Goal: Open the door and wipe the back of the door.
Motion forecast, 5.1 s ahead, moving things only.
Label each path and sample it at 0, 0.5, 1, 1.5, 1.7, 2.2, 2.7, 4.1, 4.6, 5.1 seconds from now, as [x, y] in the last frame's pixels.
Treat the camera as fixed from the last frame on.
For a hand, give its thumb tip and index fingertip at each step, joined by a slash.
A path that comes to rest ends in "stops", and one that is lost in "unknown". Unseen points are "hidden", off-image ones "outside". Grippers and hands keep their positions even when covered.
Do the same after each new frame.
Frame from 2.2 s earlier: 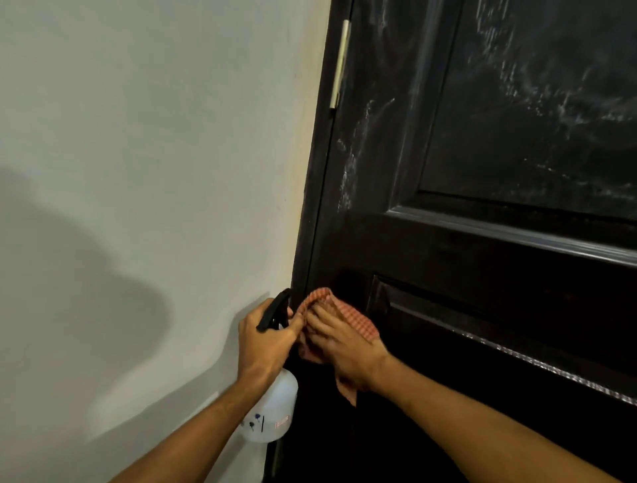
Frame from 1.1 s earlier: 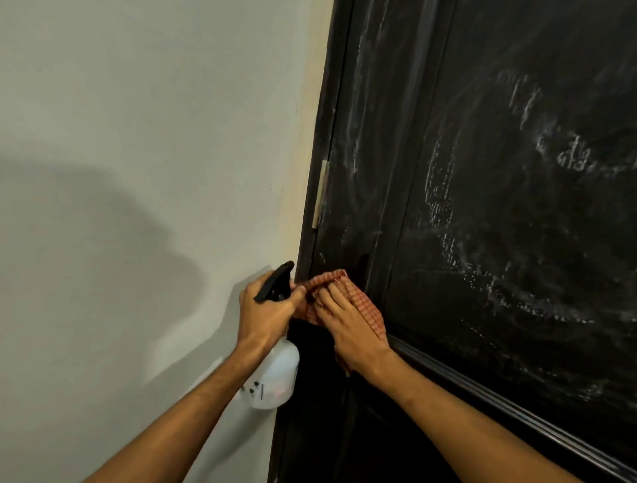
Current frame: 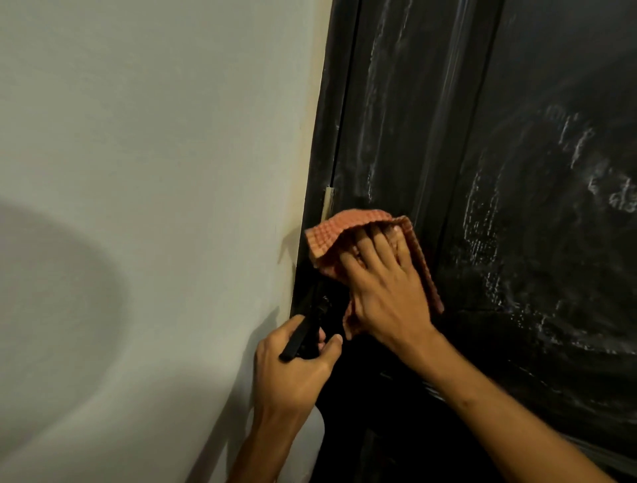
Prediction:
translucent spray bottle with black trigger: [307, 420] [306, 414] [312, 434] [302, 436] [310, 449] [383, 482] outside outside outside outside
orange checkered cloth: [372, 254] [362, 305] [372, 335] [368, 288] [368, 342] [441, 355] [527, 387] hidden hidden outside
left hand: [337, 335]/[323, 343] [341, 320]/[330, 324] [343, 334]/[333, 336] [329, 335]/[319, 347] [336, 351]/[325, 364] [409, 386]/[399, 395] [543, 415]/[538, 423] outside outside outside
right hand: [352, 281]/[346, 244] [344, 332]/[328, 296] [348, 361]/[320, 323] [358, 311]/[342, 274] [357, 387]/[341, 335] [429, 378]/[426, 350] [538, 444]/[534, 419] unknown

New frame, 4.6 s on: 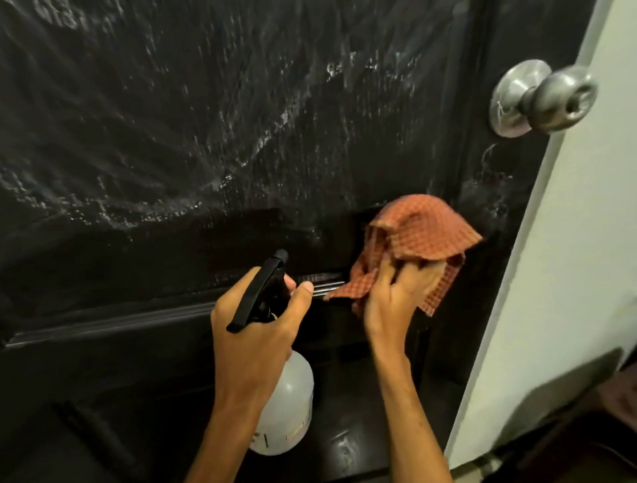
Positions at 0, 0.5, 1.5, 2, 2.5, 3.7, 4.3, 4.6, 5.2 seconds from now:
translucent spray bottle with black trigger: [283, 376] [347, 357] [232, 367] [83, 412] outside outside outside hidden hidden
orange checkered cloth: hidden [443, 217] hidden hidden [75, 258] outside outside outside hidden
left hand: [305, 284]/[297, 297] [370, 275]/[364, 285] [248, 262]/[240, 283] [100, 285]/[89, 309] outside outside outside unknown

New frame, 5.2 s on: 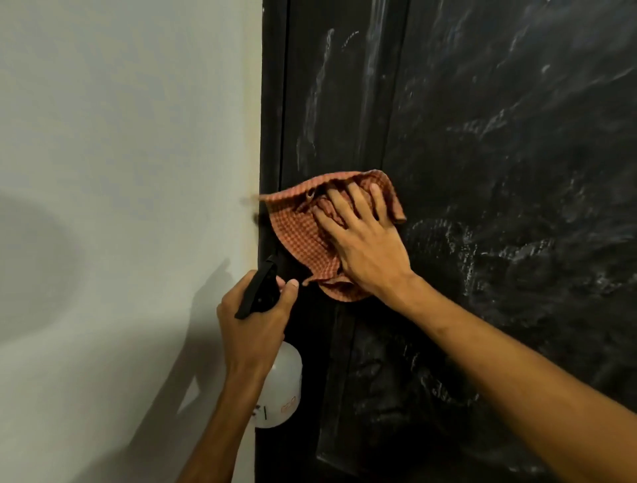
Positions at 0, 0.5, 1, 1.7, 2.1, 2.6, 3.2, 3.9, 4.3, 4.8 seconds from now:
translucent spray bottle with black trigger: [278, 364] [306, 395] [310, 313] [292, 189] [291, 98] outside outside outside outside outside
orange checkered cloth: [330, 227] [465, 305] [347, 234] [348, 73] outside outside outside outside outside outside
left hand: [293, 281]/[285, 292] [330, 314]/[323, 322] [332, 236]/[325, 238] [319, 86]/[309, 101] outside outside outside outside outside outside
right hand: [333, 242]/[323, 204] [427, 335]/[438, 313] [345, 256]/[325, 223] [330, 101]/[318, 59] outside outside outside outside outside outside

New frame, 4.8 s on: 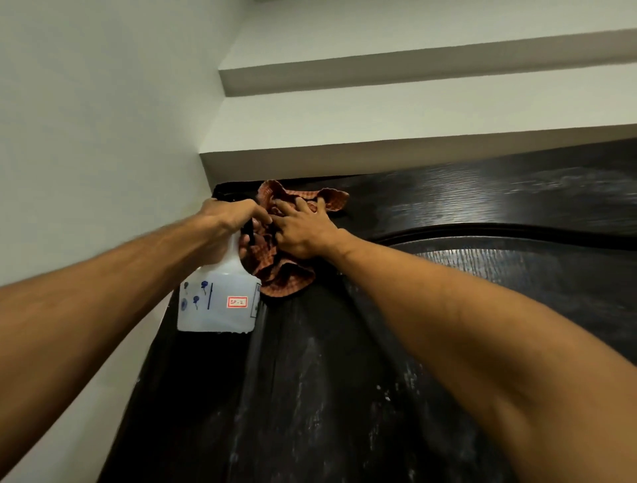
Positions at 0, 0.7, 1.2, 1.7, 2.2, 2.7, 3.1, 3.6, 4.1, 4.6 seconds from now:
translucent spray bottle with black trigger: [223, 279] [374, 273] [477, 261] [415, 258] [445, 268] [562, 266] [584, 281] [541, 284] [479, 280] [602, 306]
orange checkered cloth: [289, 231] [538, 192] outside [503, 190] [533, 204] [619, 207] outside outside [589, 184] outside
left hand: [271, 220]/[263, 223] [417, 208]/[404, 216] [524, 196]/[516, 197] [462, 195]/[451, 200] [490, 208]/[477, 215] [608, 198]/[592, 204] [631, 212]/[611, 219] [585, 216]/[571, 225] [527, 210]/[515, 221] outside
right hand: [272, 236]/[268, 216] [524, 188]/[520, 169] outside [483, 196]/[483, 193] [519, 206]/[515, 201] [635, 190]/[605, 180] outside outside [594, 176]/[575, 162] outside

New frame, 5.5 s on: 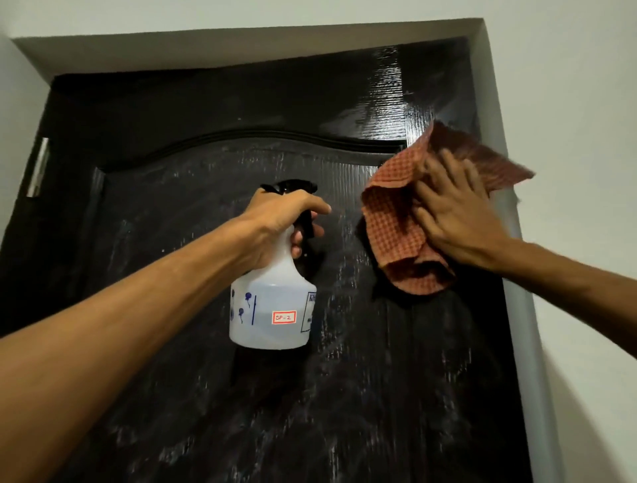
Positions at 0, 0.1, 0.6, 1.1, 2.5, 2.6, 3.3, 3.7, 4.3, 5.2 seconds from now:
translucent spray bottle with black trigger: [276, 287] [268, 293] [234, 337] [314, 386] outside outside outside outside outside outside
orange checkered cloth: [426, 204] [408, 251] [364, 279] [437, 252] [481, 381] outside outside outside outside [344, 389]
left hand: [327, 213]/[318, 217] [320, 217]/[313, 221] [298, 254]/[293, 263] [378, 289]/[370, 298] outside outside outside outside outside [256, 406]/[246, 424]
right hand: [411, 206]/[408, 179] [386, 258]/[378, 228] [359, 274]/[349, 250] [434, 243]/[432, 218] [458, 405]/[452, 366] outside outside outside outside [336, 394]/[358, 349]

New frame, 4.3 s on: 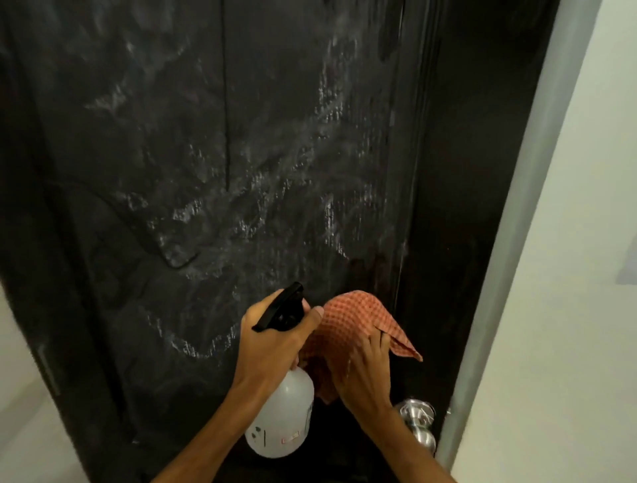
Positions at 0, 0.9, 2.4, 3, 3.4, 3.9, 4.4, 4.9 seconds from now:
translucent spray bottle with black trigger: [281, 390] [215, 242] outside outside outside [120, 15] outside outside
orange checkered cloth: [353, 334] [339, 139] outside outside outside outside outside [77, 31]
left hand: [316, 308]/[306, 317] [247, 152]/[239, 168] outside outside outside outside outside outside
right hand: [331, 351]/[336, 334] [331, 145]/[357, 94] outside outside outside outside outside [46, 25]/outside

